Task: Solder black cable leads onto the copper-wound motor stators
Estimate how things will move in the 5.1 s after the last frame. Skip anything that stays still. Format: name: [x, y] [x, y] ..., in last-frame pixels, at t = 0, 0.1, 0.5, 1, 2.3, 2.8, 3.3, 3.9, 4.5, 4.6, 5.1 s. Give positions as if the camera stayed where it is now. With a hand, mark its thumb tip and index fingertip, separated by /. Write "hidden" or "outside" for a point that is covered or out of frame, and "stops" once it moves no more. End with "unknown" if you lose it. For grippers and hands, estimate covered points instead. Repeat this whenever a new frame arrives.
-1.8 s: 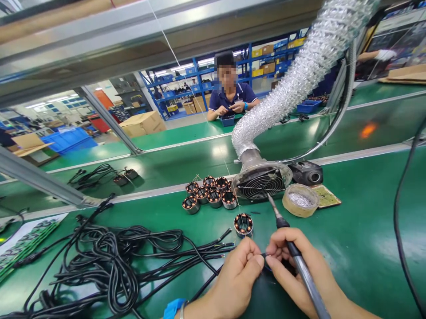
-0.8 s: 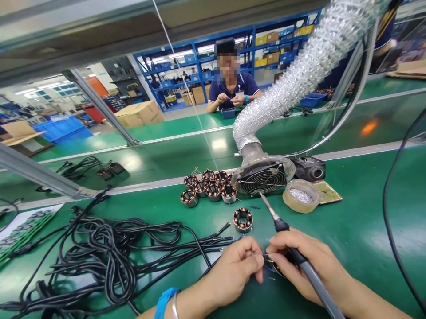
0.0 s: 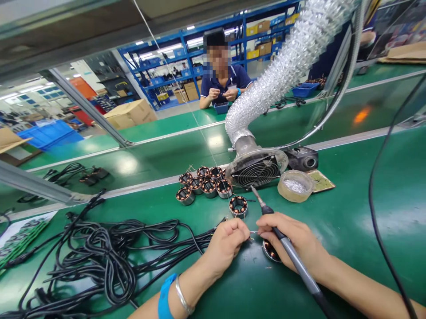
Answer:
soldering iron: [284, 244] [280, 243] [322, 248] [326, 244] [292, 282] [297, 278] [295, 278] [296, 276] [296, 276] [294, 277] [297, 274]
right hand: [266, 229]/[256, 226] [265, 231]/[256, 233] [295, 237]/[280, 218] [298, 236]/[288, 231] [287, 268]/[273, 261] [292, 264]/[279, 261] [293, 264]/[278, 259] [295, 265]/[280, 260] [289, 261]/[275, 257] [290, 263]/[275, 258] [294, 264]/[279, 259]

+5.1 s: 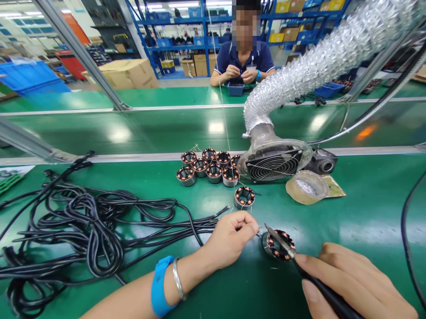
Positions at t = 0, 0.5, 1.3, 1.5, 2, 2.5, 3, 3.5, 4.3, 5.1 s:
soldering iron: [318, 284] [320, 283] [302, 261] [311, 265] [313, 260] [312, 257] [307, 260] [374, 265] [365, 300] [331, 267]
left hand: [258, 227]/[255, 234] [258, 227]/[254, 234] [266, 237]/[256, 248] [265, 239]/[259, 247] [267, 240]/[258, 249] [268, 236]/[254, 244] [266, 230]/[253, 243] [269, 233]/[255, 244] [270, 232]/[255, 245] [265, 232]/[255, 250]
right hand: [312, 272]/[298, 265] [313, 269]/[300, 263] [276, 242]/[269, 244] [282, 246]/[276, 251] [284, 244]/[278, 245] [281, 242]/[280, 242] [283, 237]/[278, 238] [337, 252]/[325, 244] [335, 283]/[322, 278] [297, 242]/[292, 243]

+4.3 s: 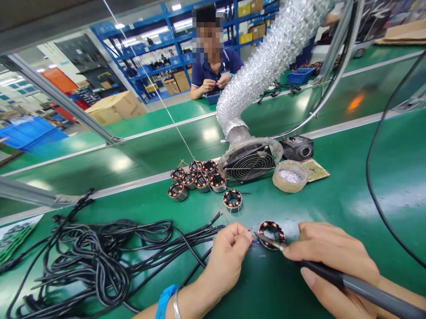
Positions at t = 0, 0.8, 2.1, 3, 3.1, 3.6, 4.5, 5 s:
soldering iron: [329, 275] [305, 250] [291, 257] [344, 268] [343, 268] [337, 274] [340, 277] [324, 243]
right hand: [309, 265]/[291, 263] [277, 233]/[268, 236] [270, 252]/[266, 249] [315, 260]/[298, 248] [318, 259]/[305, 250] [314, 268]/[299, 263] [320, 269]/[302, 262] [295, 216]/[287, 213]

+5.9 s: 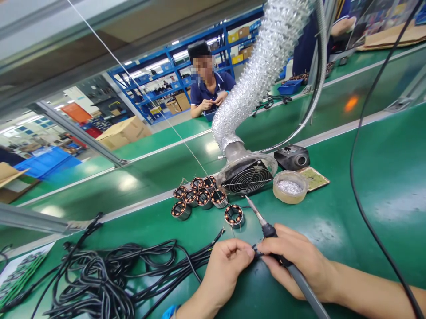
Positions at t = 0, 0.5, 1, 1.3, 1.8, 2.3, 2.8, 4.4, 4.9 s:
soldering iron: [286, 261] [283, 254] [282, 259] [281, 265] [282, 264] [292, 263] [297, 268] hidden hidden
copper-wound motor stator: [277, 255] [271, 250] [270, 267] [271, 271] [281, 282] outside stops
copper-wound motor stator: [234, 215] [234, 215] [234, 215] [234, 215] [234, 215] [272, 255] [277, 263] hidden hidden
black cable: [192, 264] [189, 270] [185, 279] [187, 280] outside stops
black cable: hidden hidden hidden hidden hidden hidden hidden [213, 277] outside
left hand: [258, 248]/[255, 258] [253, 251]/[258, 266] [254, 261]/[264, 267] [261, 275]/[266, 272] [213, 215]/[223, 213] [249, 246]/[254, 259] [265, 256]/[257, 264] [220, 294]/[217, 272] outside
right hand: [272, 253]/[260, 252] [268, 249]/[254, 244] [267, 256]/[253, 248] [267, 261]/[258, 262] [276, 277]/[264, 267] [281, 263]/[265, 249] [277, 275]/[269, 252] unknown

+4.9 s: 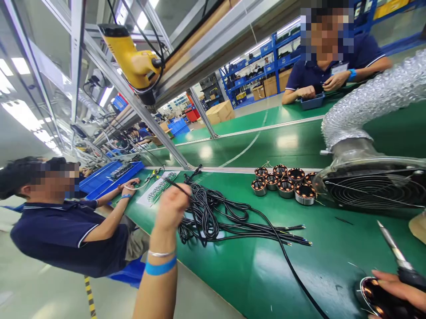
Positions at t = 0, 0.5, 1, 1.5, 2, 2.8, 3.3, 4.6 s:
soldering iron: hidden outside outside outside [407, 298] [418, 302] outside outside
copper-wound motor stator: hidden [387, 303] [399, 301] [397, 293] [382, 291] [385, 295] [392, 289] [384, 281]
black cable: [176, 187] [325, 248] [353, 258] [351, 262] [336, 261] [320, 255] [313, 245] [313, 246]
left hand: [189, 191]/[199, 201] [299, 239]/[294, 247] [356, 253]/[361, 273] [352, 253]/[344, 266] [346, 251]/[337, 265] [354, 267]/[334, 270] [339, 253]/[331, 259] [342, 255]/[333, 261]

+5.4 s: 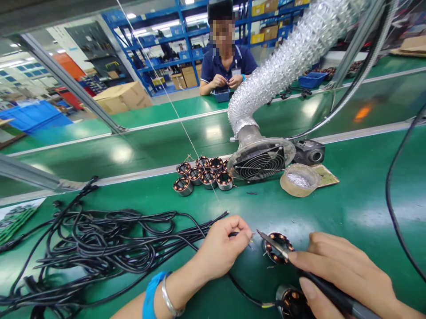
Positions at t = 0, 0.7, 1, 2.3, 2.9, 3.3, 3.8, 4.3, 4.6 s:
soldering iron: [323, 285] [314, 289] [319, 284] [296, 258] [299, 262] [297, 254] [332, 261] [352, 261] [347, 271]
black cable: [235, 234] [235, 233] [235, 234] [247, 240] [251, 241] [251, 240] [251, 236] stops
left hand: [253, 232]/[249, 240] [254, 230]/[248, 239] [254, 232]/[249, 239] [258, 235]/[249, 249] [262, 233]/[252, 246] [262, 230]/[249, 244] stops
right hand: [307, 271]/[291, 265] [303, 275]/[285, 269] [309, 269]/[291, 263] [271, 241]/[264, 242] [274, 243]/[266, 246] [275, 240]/[271, 237] [299, 236]/[287, 214] [316, 247]/[305, 243] [316, 261]/[302, 254]

